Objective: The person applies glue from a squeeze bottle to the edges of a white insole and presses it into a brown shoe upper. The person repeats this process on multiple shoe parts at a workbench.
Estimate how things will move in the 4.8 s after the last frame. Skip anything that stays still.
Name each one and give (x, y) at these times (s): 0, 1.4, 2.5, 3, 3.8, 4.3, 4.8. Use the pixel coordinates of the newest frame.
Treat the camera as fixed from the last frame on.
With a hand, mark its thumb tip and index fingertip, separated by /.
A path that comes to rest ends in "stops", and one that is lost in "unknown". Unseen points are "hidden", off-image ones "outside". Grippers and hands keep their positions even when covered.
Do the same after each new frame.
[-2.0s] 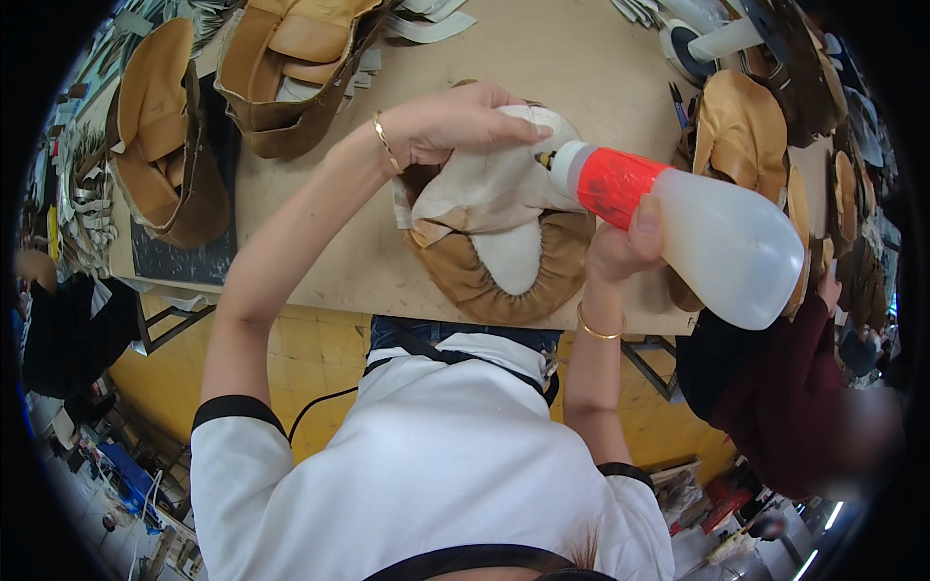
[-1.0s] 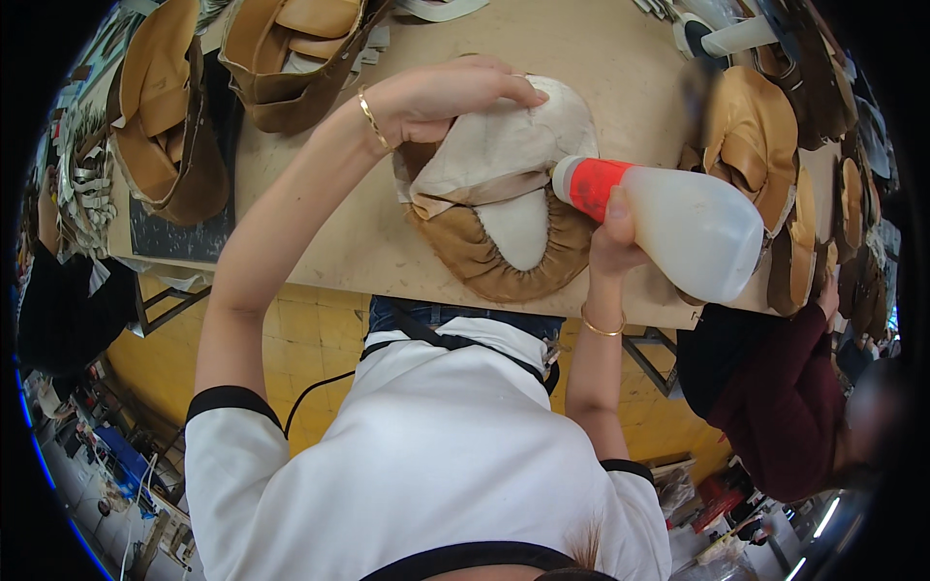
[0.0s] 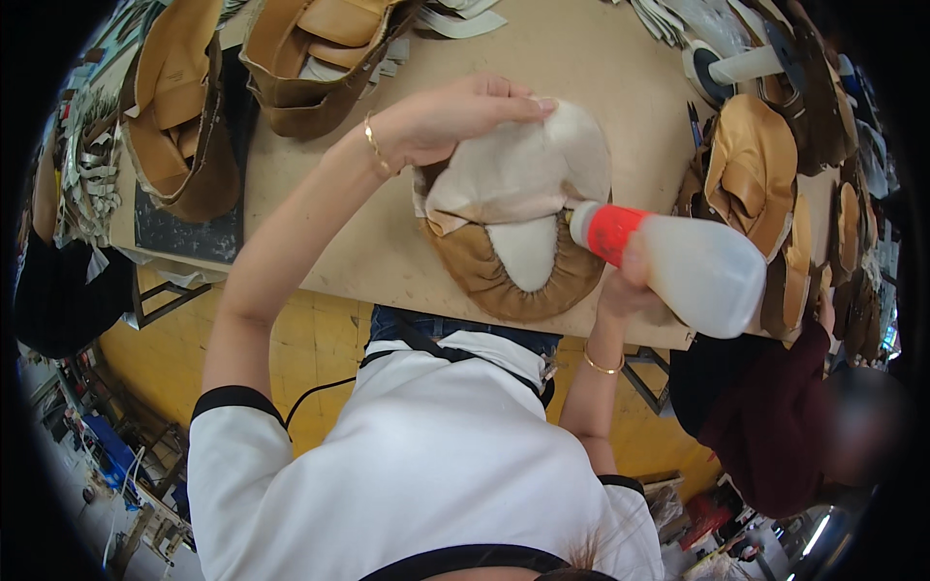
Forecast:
glue squeeze bottle with red label: (671, 261) (587, 249) (627, 216) (592, 199) (631, 250) (646, 236) (634, 208)
brown shoe upper with white lining: (513, 208) (521, 171) (514, 186) (500, 178) (523, 175) (517, 183) (513, 180)
left hand: (554, 113)/(558, 128) (487, 183)/(476, 193) (482, 161)/(466, 187) (487, 163)/(469, 187) (499, 147)/(481, 174) (487, 158)/(465, 183) (501, 152)/(494, 185)
right hand: (633, 235)/(668, 220) (618, 257)/(579, 218) (580, 201)/(622, 183) (519, 199)/(579, 166) (562, 230)/(603, 196) (592, 226)/(612, 192) (571, 195)/(598, 171)

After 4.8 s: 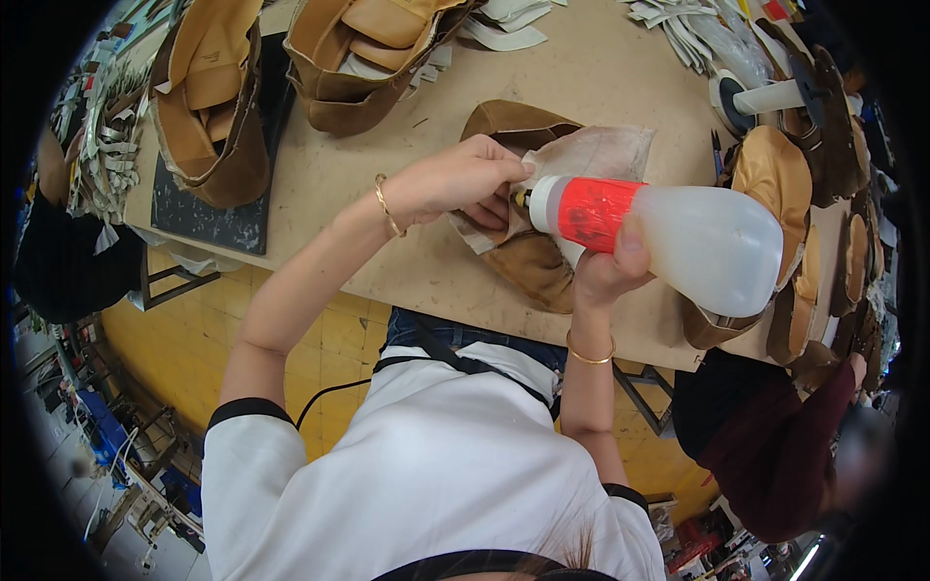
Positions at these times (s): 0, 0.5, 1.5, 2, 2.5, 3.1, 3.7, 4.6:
glue squeeze bottle with red label: (660, 232) (645, 251) (662, 239) (664, 253) (670, 260) (695, 247) (662, 285) (727, 268)
left hand: (537, 167)/(527, 199) (544, 166)/(514, 191) (531, 175)/(534, 192) (557, 136)/(558, 153) (545, 136)/(552, 161) (551, 155)/(563, 180) (547, 147)/(556, 172) (551, 191)/(554, 216)
right hand: (602, 215)/(628, 193) (579, 243)/(619, 213) (594, 223)/(632, 188) (610, 235)/(660, 205) (611, 243)/(658, 210) (632, 225)/(671, 190) (606, 253)/(640, 240) (687, 239)/(724, 211)

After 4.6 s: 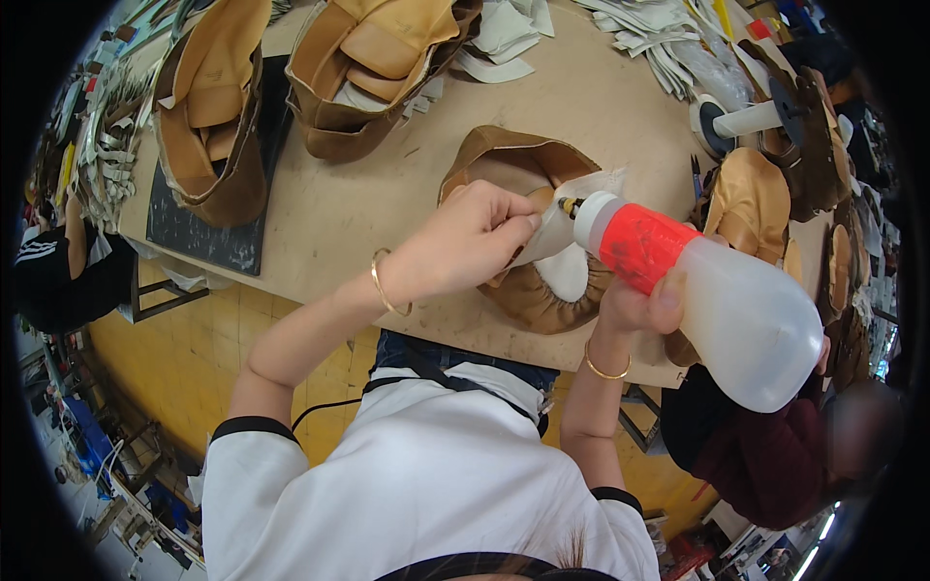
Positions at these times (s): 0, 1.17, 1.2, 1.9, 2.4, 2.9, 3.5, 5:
glue squeeze bottle with red label: (700, 288) (701, 291) (701, 292) (706, 291) (709, 287) (703, 269) (701, 247) (695, 227)
brown shoe upper with white lining: (530, 229) (542, 243) (543, 241) (549, 237) (550, 236) (553, 234) (554, 229) (541, 235)
left hand: (535, 221)/(538, 244) (537, 226)/(578, 213) (536, 228)/(577, 215) (549, 203)/(579, 193) (550, 208)/(581, 196) (559, 186)/(582, 182) (527, 198)/(552, 187) (542, 194)/(571, 121)
right hand: (661, 263)/(698, 235) (646, 271)/(679, 234) (651, 269)/(687, 233) (656, 260)/(671, 237) (655, 254)/(682, 222) (650, 251)/(675, 207) (658, 223)/(673, 205) (663, 185)/(689, 193)

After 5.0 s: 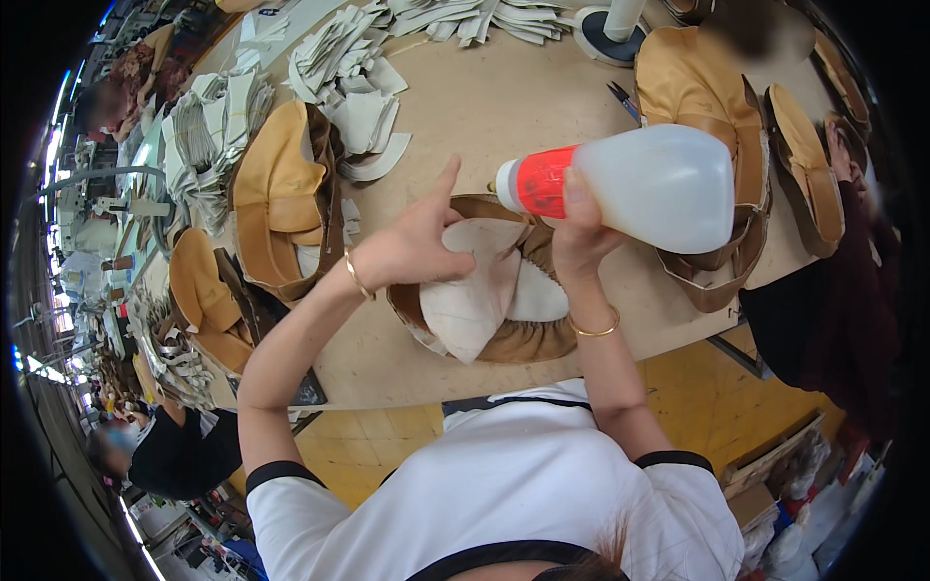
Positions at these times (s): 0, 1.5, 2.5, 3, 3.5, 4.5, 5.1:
glue squeeze bottle with red label: (618, 186) (621, 187) (620, 184) (625, 183) (636, 174) (579, 199) (584, 201)
left hand: (462, 254)/(457, 163) (458, 235)/(476, 188) (442, 229)/(458, 181) (441, 227)/(457, 178) (431, 222)/(452, 167) (489, 216)/(508, 181) (467, 220)/(489, 176)
right hand: (552, 174)/(593, 152) (546, 180)/(563, 165) (553, 180)/(579, 162) (566, 180)/(605, 153) (631, 167)/(632, 147) (583, 195)/(559, 198) (585, 201)/(564, 196)

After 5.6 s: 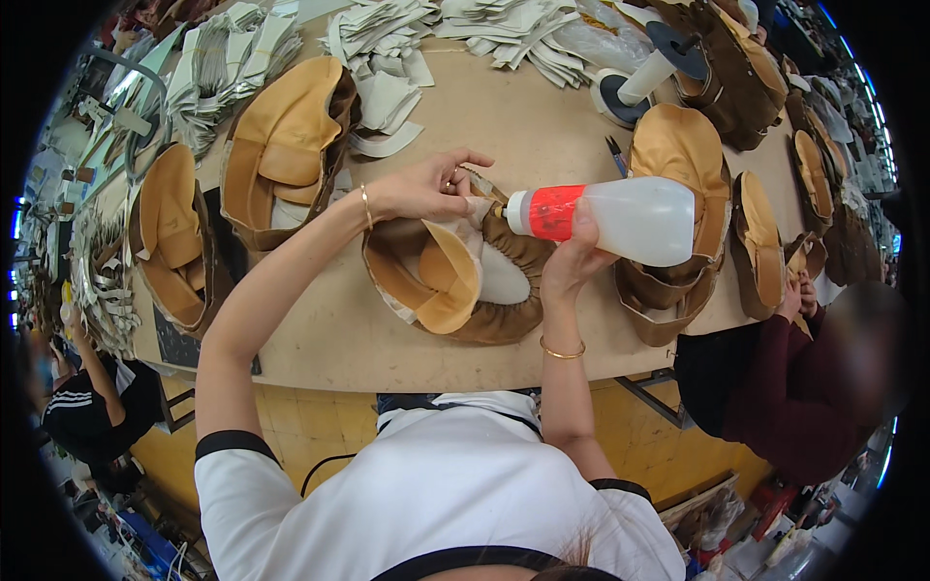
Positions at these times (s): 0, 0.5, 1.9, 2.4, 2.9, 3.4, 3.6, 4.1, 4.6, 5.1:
glue squeeze bottle with red label: (604, 216) (600, 217) (568, 228) (570, 230) (621, 213) (587, 201) (581, 201) (622, 213) (582, 197) (606, 220)
left hand: (471, 210)/(488, 172) (482, 211)/(500, 169) (472, 244)/(457, 235) (451, 242)/(438, 238) (465, 233)/(451, 241) (477, 230)/(462, 242) (480, 229)/(470, 244) (479, 232)/(467, 243) (468, 210)/(473, 217) (461, 217)/(466, 216)
right hand: (574, 202)/(593, 192) (563, 200)/(585, 193) (585, 222)/(560, 209) (582, 228)/(559, 214) (597, 201)/(611, 190) (540, 196)/(569, 185) (534, 197)/(571, 183) (583, 191)/(610, 183) (537, 196)/(561, 184) (614, 213)/(598, 201)

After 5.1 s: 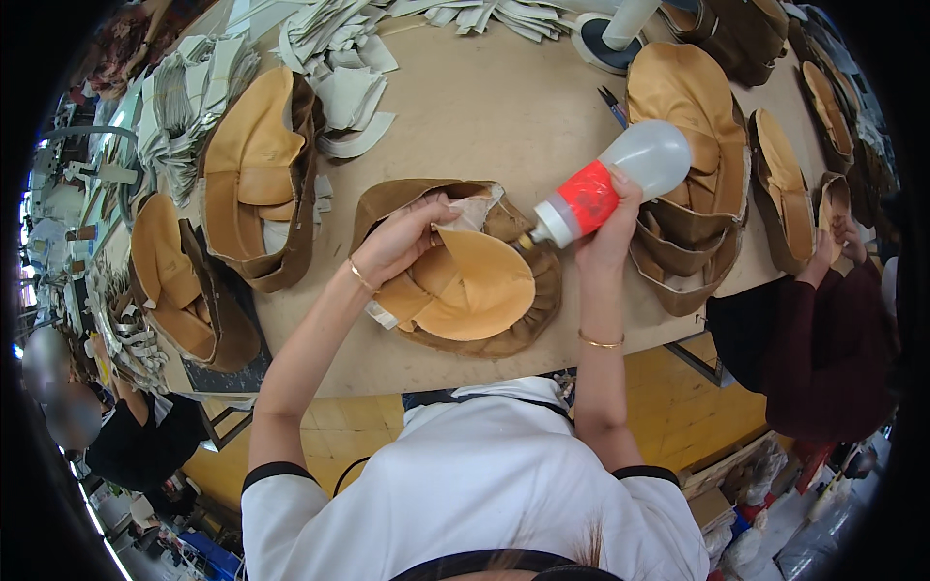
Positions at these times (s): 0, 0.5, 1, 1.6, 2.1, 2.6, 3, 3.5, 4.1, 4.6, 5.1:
glue squeeze bottle with red label: (610, 183) (638, 214) (657, 227) (626, 199) (597, 198) (612, 185) (577, 142) (491, 100) (548, 123) (536, 145) (543, 150)
brown shoe upper with white lining: (459, 269) (454, 263) (441, 275) (402, 278) (420, 263) (412, 243) (418, 239) (421, 236) (414, 245) stops
left hand: (450, 204)/(458, 200) (515, 331)/(514, 308) (422, 283)/(419, 261) (471, 330)/(483, 319) (473, 286)/(482, 255) (439, 252)/(468, 226) (461, 215)/(456, 176) (462, 218)/(451, 173) (456, 229)/(462, 204) (467, 236)/(476, 212) (492, 242)/(484, 214)
right hand: (618, 174)/(599, 163) (651, 207)/(613, 199) (676, 223)/(631, 210) (627, 198)/(611, 183) (556, 206)/(582, 181) (581, 188)/(594, 163) (521, 147)/(541, 129) (451, 121)/(464, 106) (508, 134)/(516, 121) (492, 168)/(506, 146) (500, 182)/(513, 159)

